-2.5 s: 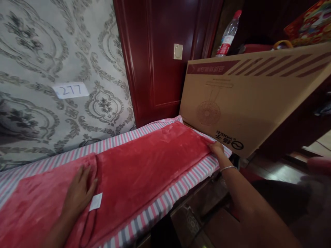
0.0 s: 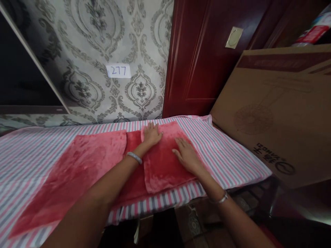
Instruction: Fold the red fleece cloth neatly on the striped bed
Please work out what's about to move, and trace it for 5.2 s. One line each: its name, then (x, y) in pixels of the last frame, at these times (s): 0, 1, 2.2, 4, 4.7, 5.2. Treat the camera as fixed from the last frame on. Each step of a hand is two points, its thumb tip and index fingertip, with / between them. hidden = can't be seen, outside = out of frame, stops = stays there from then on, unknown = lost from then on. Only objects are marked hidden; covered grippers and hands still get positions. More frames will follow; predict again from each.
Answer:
red fleece cloth: (133, 167) (133, 169) (132, 164) (133, 165) (135, 167) (163, 157)
left hand: (161, 132)/(157, 124) (159, 135)/(152, 128) (172, 178)/(169, 158) (45, 199)/(35, 185) (33, 191)/(46, 175) (112, 174)/(113, 164)
right hand: (172, 149)/(173, 139) (168, 130)/(168, 126) (180, 158)/(181, 148) (112, 181)/(106, 168) (83, 167)/(83, 153) (188, 156)/(190, 155)

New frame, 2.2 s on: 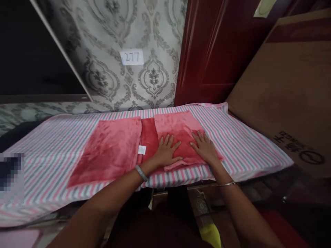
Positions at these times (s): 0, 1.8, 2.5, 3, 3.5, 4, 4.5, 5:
red fleece cloth: (146, 146) (148, 145) (151, 146) (176, 140) (177, 139) (180, 139) (167, 138) (163, 145)
left hand: (183, 159)/(180, 142) (84, 165)/(75, 156) (79, 157)/(83, 148) (133, 150)/(132, 143) (153, 152)/(149, 144) (163, 154)/(157, 144) (128, 140)/(128, 135) (162, 170)/(175, 177)
right hand: (191, 143)/(192, 134) (132, 157)/(126, 147) (109, 143)/(108, 132) (200, 139)/(202, 139) (211, 133)/(210, 128) (214, 142)/(212, 142) (203, 145)/(203, 130) (193, 150)/(198, 132)

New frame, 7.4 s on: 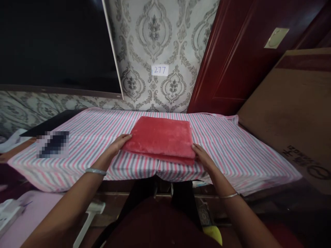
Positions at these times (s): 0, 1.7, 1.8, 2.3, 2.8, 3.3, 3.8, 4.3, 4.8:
left hand: (133, 134)/(131, 137) (189, 129)/(191, 130) (187, 130)/(190, 131) (179, 127)/(183, 126) (180, 125)/(183, 123) (182, 125)/(184, 123) (183, 128)/(189, 120) (183, 133)/(184, 127) (182, 132)/(183, 124)
right hand: (192, 145)/(190, 144) (197, 137)/(194, 136) (196, 134)/(193, 133) (187, 128)/(185, 125) (182, 124)/(180, 123) (178, 129)/(176, 125) (191, 124)/(190, 121) (182, 123)/(184, 118) (181, 122)/(182, 122)

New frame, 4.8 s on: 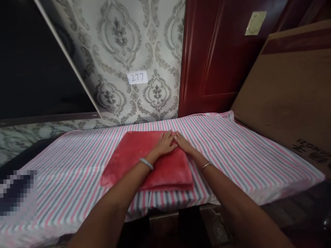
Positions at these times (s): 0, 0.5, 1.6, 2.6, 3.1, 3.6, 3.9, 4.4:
left hand: (175, 145)/(175, 136) (137, 145)/(135, 138) (113, 172)/(111, 177) (105, 174)/(107, 171) (124, 142)/(124, 139) (130, 140)/(129, 132) (122, 147)/(122, 138) (117, 176)/(115, 173)
right hand: (172, 135)/(173, 132) (162, 142)/(169, 135) (185, 164)/(187, 154) (188, 170)/(190, 161) (178, 142)/(182, 136) (179, 140)/(183, 132) (181, 152)/(189, 140) (187, 170)/(192, 158)

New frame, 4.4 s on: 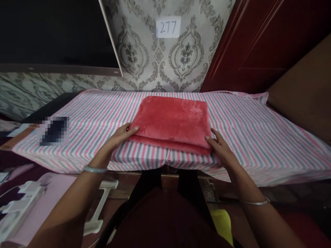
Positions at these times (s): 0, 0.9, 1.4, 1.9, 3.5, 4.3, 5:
red fleece cloth: (172, 123) (179, 130) (179, 130) (179, 130) (177, 131) stops
left hand: (138, 130)/(135, 128) (164, 129)/(160, 113) (172, 137)/(166, 123) (171, 138)/(165, 123) (154, 113)/(155, 113) (149, 110)/(151, 110) (143, 105)/(144, 106)
right hand: (204, 137)/(209, 129) (200, 119)/(202, 106) (185, 123)/(188, 114) (175, 112)/(178, 105) (168, 111)/(169, 108) (168, 112)/(168, 108) (167, 110)/(167, 105)

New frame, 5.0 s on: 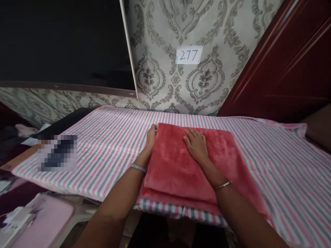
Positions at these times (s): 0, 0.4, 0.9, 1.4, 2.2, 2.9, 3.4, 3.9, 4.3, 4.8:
left hand: (157, 129)/(158, 131) (160, 129)/(159, 132) (157, 135)/(157, 137) (158, 134)/(157, 137) (171, 162)/(169, 147) (162, 165)/(159, 164) (160, 186)/(160, 176) (153, 177)/(150, 172) (156, 185)/(156, 181) (157, 176)/(158, 178)
right hand: (185, 137)/(184, 130) (185, 136)/(184, 130) (184, 136)/(184, 130) (185, 137)/(184, 131) (185, 136)/(184, 130) (211, 156)/(209, 146) stops

